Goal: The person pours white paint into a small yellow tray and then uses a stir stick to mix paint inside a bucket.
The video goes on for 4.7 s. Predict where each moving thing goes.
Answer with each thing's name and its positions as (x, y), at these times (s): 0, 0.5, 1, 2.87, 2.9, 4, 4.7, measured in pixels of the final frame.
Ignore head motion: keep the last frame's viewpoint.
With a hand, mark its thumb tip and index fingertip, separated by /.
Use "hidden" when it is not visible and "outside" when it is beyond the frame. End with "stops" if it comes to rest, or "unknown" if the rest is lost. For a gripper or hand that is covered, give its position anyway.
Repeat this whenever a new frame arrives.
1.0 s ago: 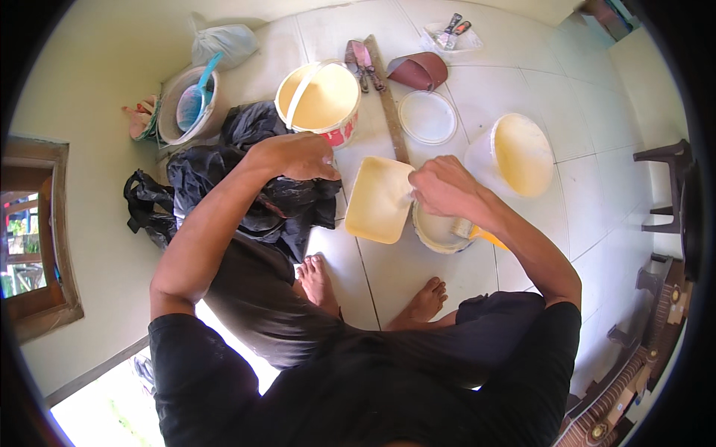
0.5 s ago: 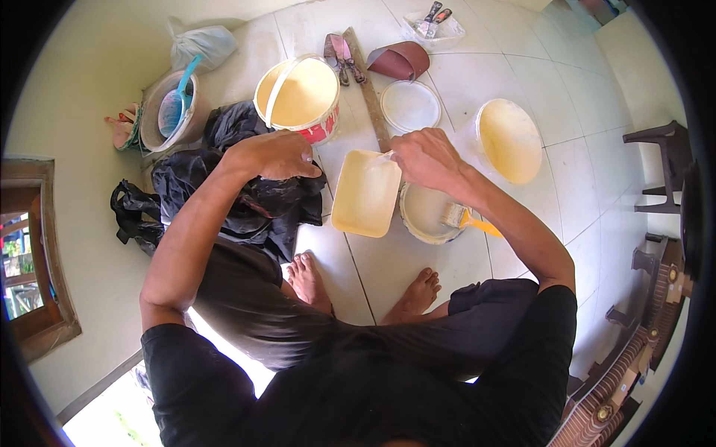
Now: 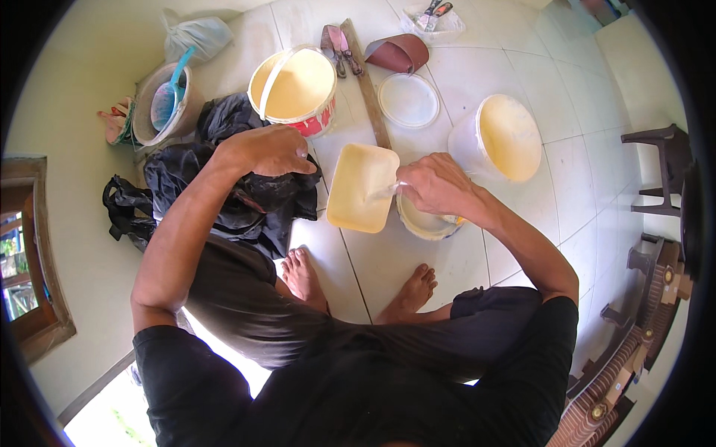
small whitish stir stick: (384, 191) (367, 165) (385, 194) (361, 190) (361, 183) (396, 162) hidden
right hand: (407, 188)/(420, 186) (391, 166)/(401, 164) (399, 185)/(411, 180) (377, 183)/(388, 179) (380, 178)/(389, 175) (411, 162)/(416, 159) (405, 159)/(410, 155)

